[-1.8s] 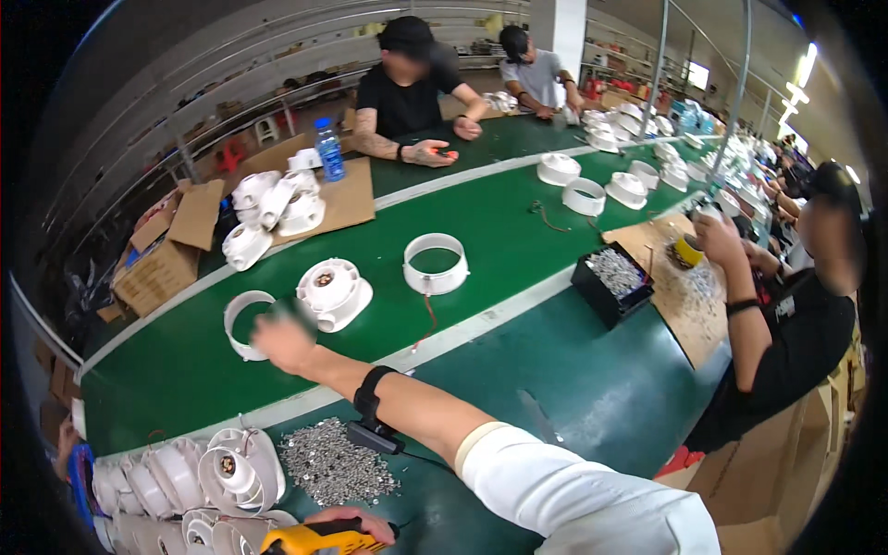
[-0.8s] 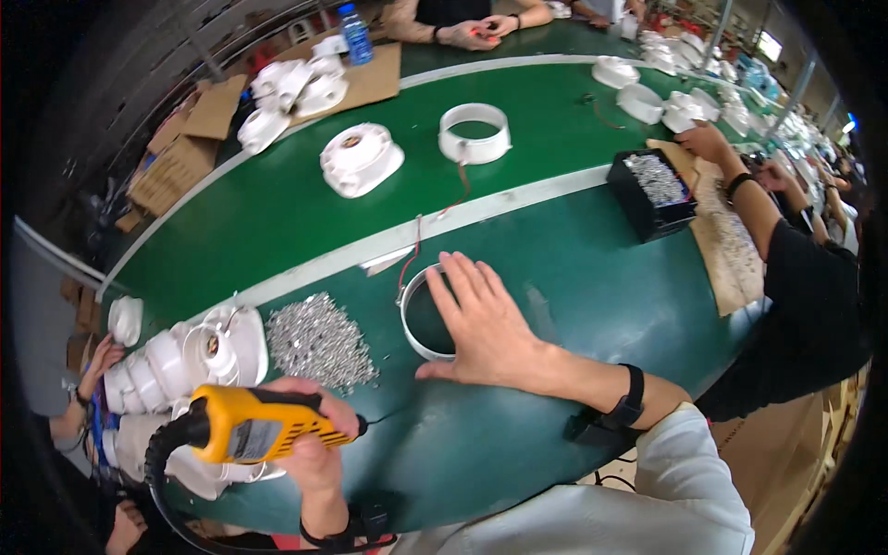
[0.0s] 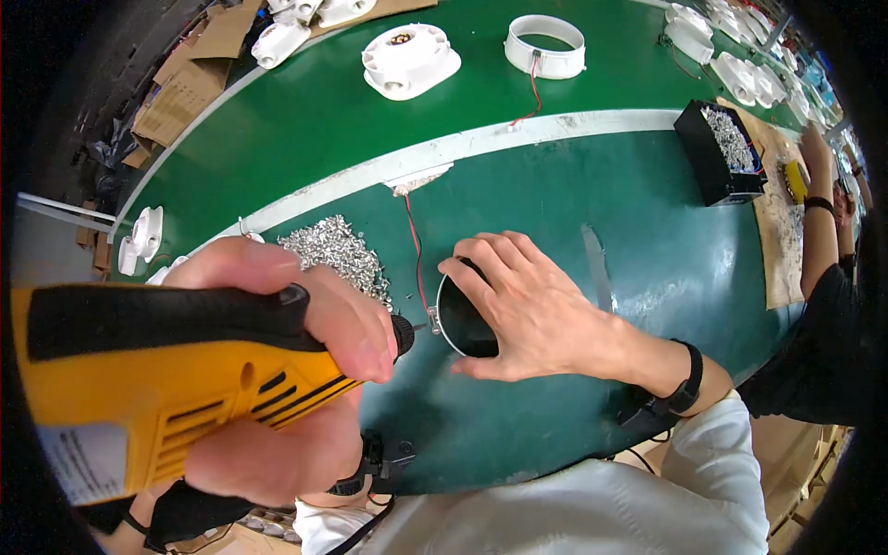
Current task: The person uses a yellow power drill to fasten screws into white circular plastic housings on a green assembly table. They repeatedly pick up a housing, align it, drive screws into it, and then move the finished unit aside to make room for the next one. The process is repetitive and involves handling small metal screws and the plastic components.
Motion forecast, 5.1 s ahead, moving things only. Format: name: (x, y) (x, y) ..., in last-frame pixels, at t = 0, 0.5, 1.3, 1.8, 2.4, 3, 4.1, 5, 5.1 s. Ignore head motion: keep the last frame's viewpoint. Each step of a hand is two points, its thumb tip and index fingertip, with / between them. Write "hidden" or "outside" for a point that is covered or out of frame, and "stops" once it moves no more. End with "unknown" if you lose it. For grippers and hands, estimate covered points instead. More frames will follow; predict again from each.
yellow power drill: (187, 382) (231, 344) (234, 339) (244, 333) (257, 309) (296, 265) (256, 286) (270, 313) (268, 314)
white plastic ring housing: (481, 308) (481, 309) (473, 315) stops
left hand: (169, 476)/(246, 217) (183, 461)/(267, 201) (166, 463)/(263, 191) (172, 476)/(265, 185) (146, 421)/(268, 170) (184, 392)/(314, 159) (120, 374)/(283, 184) (162, 432)/(313, 200) (159, 434)/(309, 199)

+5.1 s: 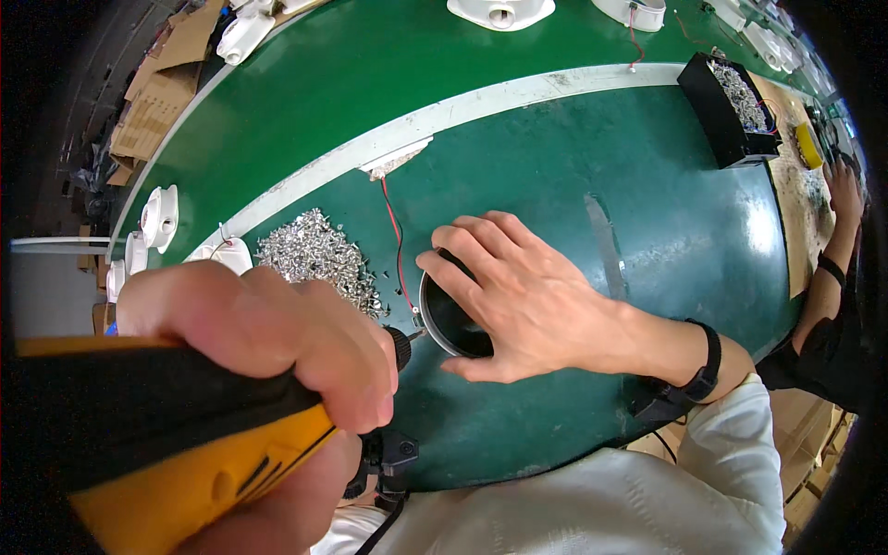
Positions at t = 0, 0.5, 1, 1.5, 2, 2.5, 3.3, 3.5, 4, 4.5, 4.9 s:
yellow power drill: (187, 437) (156, 434) (129, 467) (234, 464) (257, 464) (275, 462) (298, 441) (344, 420) (289, 436) (349, 428) (305, 399)
white plastic ring housing: (466, 305) (470, 302) (473, 299) (537, 233) (519, 153) (487, 33) (484, 1) stops
right hand: (454, 354)/(442, 260) (456, 352)/(444, 258) (460, 351)/(442, 255) (494, 310)/(469, 223) (515, 216)/(513, 206) (470, 92)/(476, 65) (442, 207)/(450, 180) (454, 206)/(446, 182) (461, 208)/(456, 185) (451, 212)/(459, 173) (309, 282)/(273, 254)

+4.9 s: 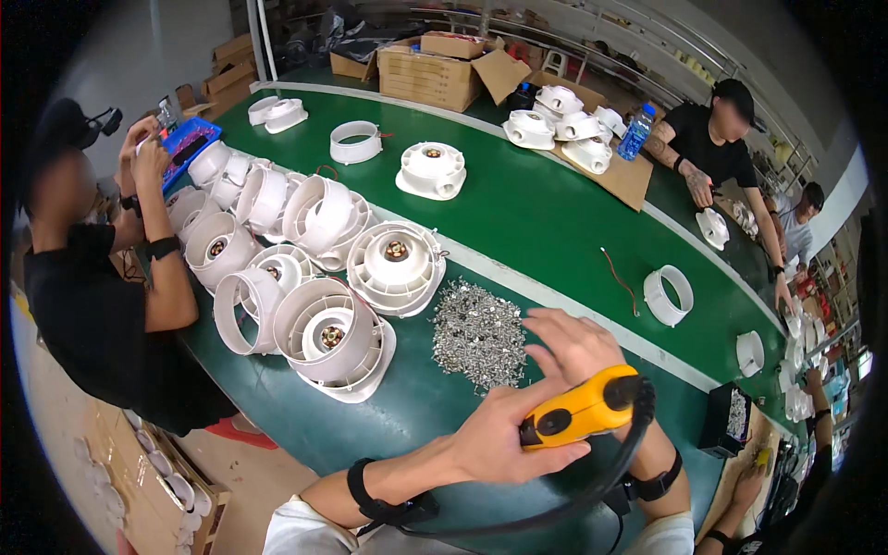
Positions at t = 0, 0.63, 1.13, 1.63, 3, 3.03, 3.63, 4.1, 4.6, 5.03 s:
yellow power drill: (583, 409) (595, 443) (591, 448) (594, 460) (645, 367) (648, 368) (665, 374) (671, 376) (678, 366) (674, 383)
white plastic ring housing: (325, 329) (325, 329) (321, 316) (341, 269) (591, 449) (590, 449) (566, 442) stops
white plastic ring housing: (394, 262) (394, 262) (394, 262) (425, 198) (656, 359) stops
left hand: (582, 449)/(581, 400) (580, 480)/(582, 437) (570, 485)/(582, 440) (569, 491)/(590, 444) (644, 399)/(646, 333) (646, 401)/(649, 335) (688, 402)/(654, 337) (704, 397)/(656, 343) (703, 375)/(662, 328) (704, 407)/(665, 343)
right hand: (539, 353)/(538, 322) (388, 346)/(348, 285) (383, 341)/(366, 303) (406, 307)/(399, 269) (571, 486)/(613, 418) (570, 491)/(610, 422) (544, 470)/(574, 407) unknown

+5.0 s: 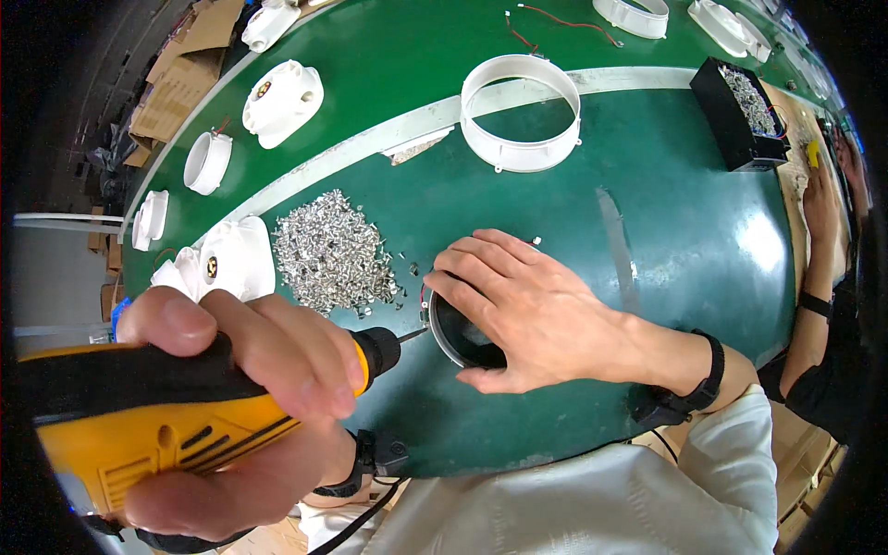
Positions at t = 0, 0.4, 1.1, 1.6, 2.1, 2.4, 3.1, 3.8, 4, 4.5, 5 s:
yellow power drill: (180, 409) (195, 374) (147, 433) (224, 412) (226, 389) (226, 383) (159, 429) (179, 394) (184, 386) (173, 359) (142, 376)
white plastic ring housing: (476, 318) (480, 313) (479, 312) (384, 88) (434, 1) stops
white plastic ring housing: (520, 112) (520, 112) (520, 112) (520, 112) (492, 124) (511, 170) (506, 213) (453, 295) stops
left hand: (140, 526)/(187, 275) (146, 519)/(217, 273) (131, 512)/(153, 323) (252, 449)/(274, 342) (251, 424)/(275, 332) (248, 421)/(274, 331) (178, 480)/(204, 341) (154, 464)/(193, 288) (159, 472)/(201, 288) (141, 447)/(229, 243) (83, 451)/(151, 245)
right hand: (474, 361)/(449, 276) (474, 361)/(452, 275) (477, 362)/(447, 268) (410, 157)/(367, 18) (484, 151)/(497, 61) (537, 212)/(516, 109) (510, 250)/(511, 140) (457, 344)/(426, 270) (456, 343)/(423, 269) unknown

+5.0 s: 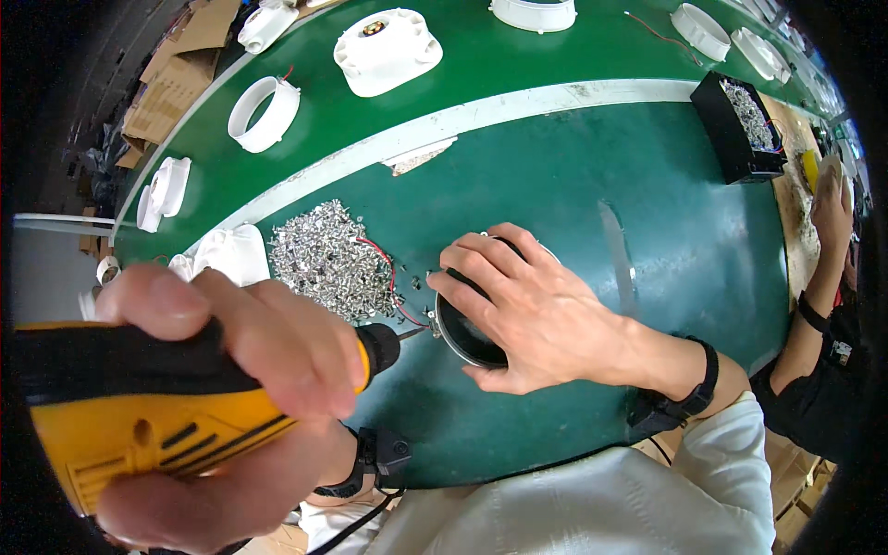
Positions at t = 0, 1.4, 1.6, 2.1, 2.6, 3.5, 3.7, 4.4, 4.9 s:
yellow power drill: (173, 409) (221, 426) (228, 425) (241, 404) (252, 411) (242, 399) (242, 393) (141, 487) (199, 448)
white plastic ring housing: (488, 304) (505, 306) (504, 262) outside (627, 14) stops
white plastic ring housing: (264, 114) (264, 114) (264, 114) (264, 114) (264, 114) (375, 108) (516, 217) (490, 323) (481, 311)
left hand: (101, 507)/(180, 235) (257, 483)/(294, 347) (277, 466)/(300, 348) (280, 449)/(294, 348) (288, 441)/(300, 351) (279, 438)/(293, 344) (279, 430)/(294, 340) outside/(190, 341) (192, 540)/(231, 285)
right hand: (482, 356)/(458, 276) (495, 368)/(471, 255) (505, 313)/(482, 183) outside (376, 74)/(367, 50) (483, 151)/(501, 109) (596, 265)/(609, 203) (485, 370)/(461, 271) (473, 362)/(449, 281)

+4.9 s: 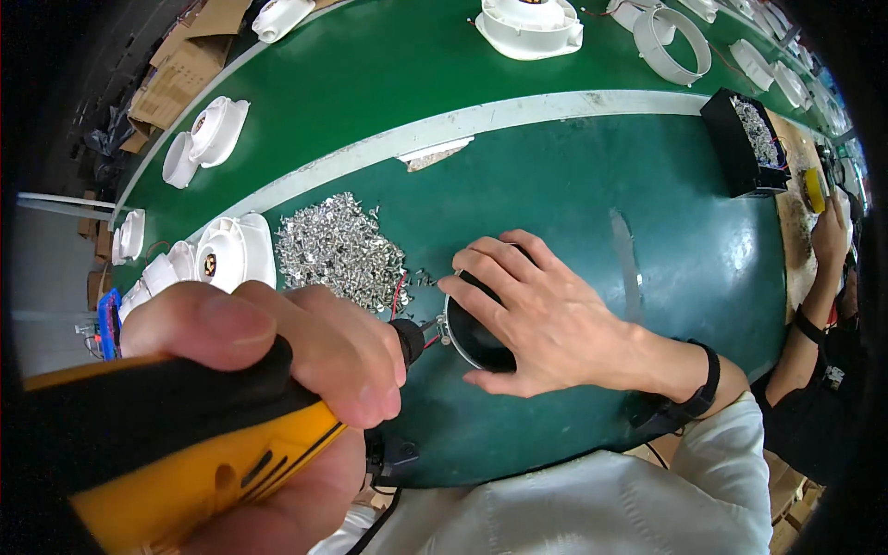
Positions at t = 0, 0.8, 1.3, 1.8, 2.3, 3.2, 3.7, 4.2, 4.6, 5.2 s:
yellow power drill: (194, 444) (190, 400) (189, 421) (183, 442) (206, 383) (117, 428) (262, 378) (278, 346) (253, 355) (276, 352)
white plastic ring housing: (495, 311) (501, 308) (499, 309) (506, 304) (504, 304) (509, 302) (506, 298) (511, 25) (447, 4) (447, 4)
right hand: (481, 365)/(461, 280) (481, 365)/(466, 281) (483, 364)/(462, 282) (483, 373)/(457, 293) (486, 367)/(464, 288) (490, 373)/(463, 276) (534, 350)/(496, 221) (514, 66)/outside (504, 127)/(511, 65) (303, 143)/(305, 120)

